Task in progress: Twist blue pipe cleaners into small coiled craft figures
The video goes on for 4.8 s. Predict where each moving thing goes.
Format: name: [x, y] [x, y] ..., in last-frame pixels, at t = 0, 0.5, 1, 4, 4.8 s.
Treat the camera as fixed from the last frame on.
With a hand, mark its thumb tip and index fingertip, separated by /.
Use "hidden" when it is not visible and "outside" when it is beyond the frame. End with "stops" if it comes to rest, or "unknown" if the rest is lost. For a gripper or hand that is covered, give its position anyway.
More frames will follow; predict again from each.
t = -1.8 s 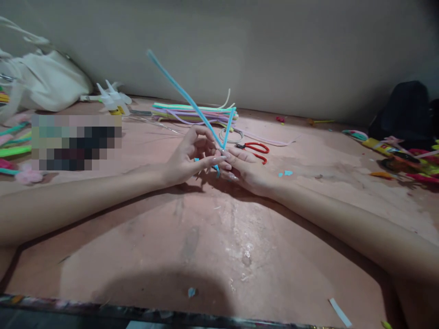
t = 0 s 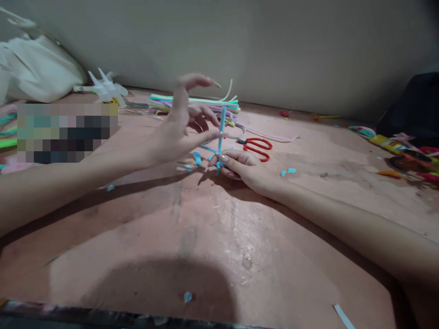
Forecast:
long blue pipe cleaner: [214, 152] [191, 149] [200, 135] [211, 133] [217, 131]
right hand: [214, 153]/[210, 168] [218, 160]/[216, 179] [216, 154]/[214, 170] [217, 155]/[219, 171] [213, 158]/[218, 171]

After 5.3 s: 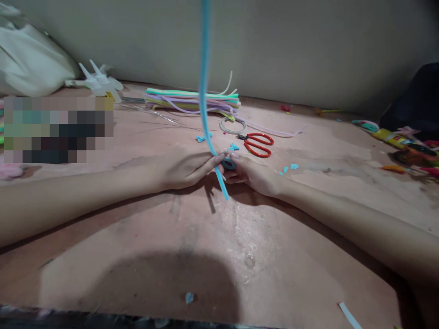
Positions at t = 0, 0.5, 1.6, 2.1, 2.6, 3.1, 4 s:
long blue pipe cleaner: [205, 123] [213, 120] [203, 125] [207, 123] [211, 120] [214, 125] [214, 129]
left hand: [225, 158]/[216, 170] [227, 150]/[218, 175] [232, 142]/[215, 172] [229, 133]/[213, 171] [230, 142]/[219, 165] [226, 133]/[209, 161] [230, 150]/[223, 157]
right hand: [217, 151]/[223, 172] [219, 150]/[229, 170] [221, 153]/[221, 175] [219, 145]/[223, 176] [227, 133]/[226, 167] [214, 146]/[224, 172] [217, 154]/[223, 181]

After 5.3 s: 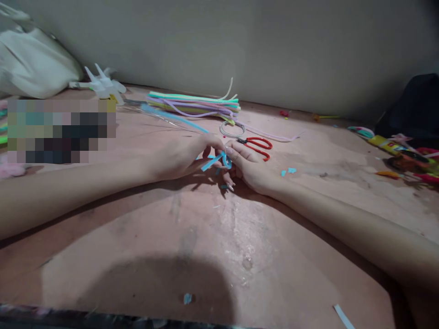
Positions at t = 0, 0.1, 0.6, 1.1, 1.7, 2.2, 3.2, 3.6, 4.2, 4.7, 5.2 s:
long blue pipe cleaner: [203, 131] [203, 132] [215, 162] [211, 160] [218, 162] [219, 161] [219, 156] [222, 156] [220, 148] [212, 124] [214, 132]
left hand: [217, 161]/[216, 158] [219, 162]/[215, 160] [221, 161]/[213, 162] [222, 168]/[213, 152] [228, 157]/[207, 167] [224, 160]/[211, 164] [225, 151]/[215, 152] [227, 154]/[217, 153] [223, 153]/[220, 146] [219, 161]/[232, 131] [222, 157]/[236, 139]
right hand: [220, 145]/[219, 156] [219, 145]/[219, 159] [216, 151]/[222, 168] [212, 163]/[210, 174] [216, 152]/[219, 170] [215, 151]/[222, 169] [220, 141]/[214, 164] [220, 142]/[216, 160] [216, 147]/[223, 161] [216, 146]/[225, 162] [217, 151]/[223, 165]

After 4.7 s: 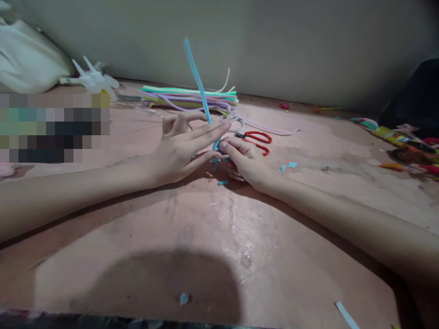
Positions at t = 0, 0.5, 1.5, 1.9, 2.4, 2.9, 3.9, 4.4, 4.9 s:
long blue pipe cleaner: [208, 117] [209, 125] [202, 127] [206, 126] [201, 121] [202, 123] [198, 126] [197, 133] [196, 133]
left hand: [217, 156]/[229, 125] [219, 151]/[233, 133] [214, 166]/[229, 153] [211, 161]/[227, 162] [215, 133]/[199, 152] [219, 141]/[212, 161] [218, 140]/[211, 161] [221, 140]/[210, 163] [220, 144]/[209, 163]
right hand: [213, 141]/[222, 157] [213, 145]/[220, 160] [210, 153]/[222, 170] [210, 158]/[227, 170] [214, 148]/[214, 161] [213, 143]/[217, 167] [209, 152]/[212, 162] [208, 156]/[210, 167] [208, 156]/[207, 167]

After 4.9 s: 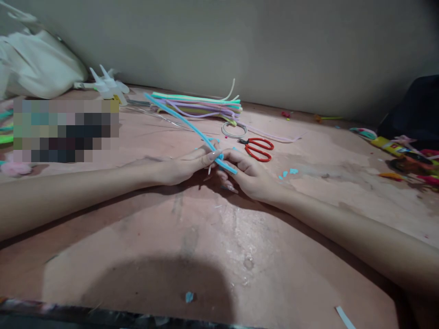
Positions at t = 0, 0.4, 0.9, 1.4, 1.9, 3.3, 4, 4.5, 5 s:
left hand: [226, 149]/[214, 167] [227, 151]/[214, 167] [231, 147]/[213, 167] [228, 142]/[205, 168] [227, 151]/[213, 169] [231, 143]/[211, 172] [243, 166]/[225, 179] [241, 152]/[220, 172] [241, 151]/[218, 172]
right hand: [215, 161]/[212, 171] [215, 159]/[214, 171] [205, 172]/[213, 172] [216, 156]/[219, 177] [217, 153]/[221, 175] [221, 151]/[225, 165] [225, 150]/[225, 164] [225, 148]/[232, 165] [213, 163]/[229, 170]

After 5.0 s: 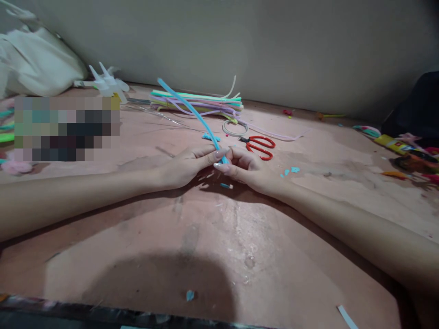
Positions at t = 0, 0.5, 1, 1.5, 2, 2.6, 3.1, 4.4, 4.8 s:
long blue pipe cleaner: [209, 132] [211, 130] [209, 130] [208, 128] [208, 134] [207, 136] [206, 135] [206, 139] [204, 144]
left hand: [242, 149]/[218, 170] [244, 153]/[215, 169] [240, 147]/[214, 168] [238, 141]/[214, 165] [239, 151]/[224, 170] [231, 157]/[216, 172] [223, 162]/[218, 169] [222, 160]/[219, 173] [220, 173]/[213, 173]
right hand: [214, 161]/[230, 169] [215, 158]/[233, 181] [218, 162]/[228, 184] [216, 164]/[225, 169] [224, 142]/[227, 167] [225, 147]/[230, 165] [217, 149]/[226, 168] [218, 143]/[230, 176] [209, 160]/[222, 179]

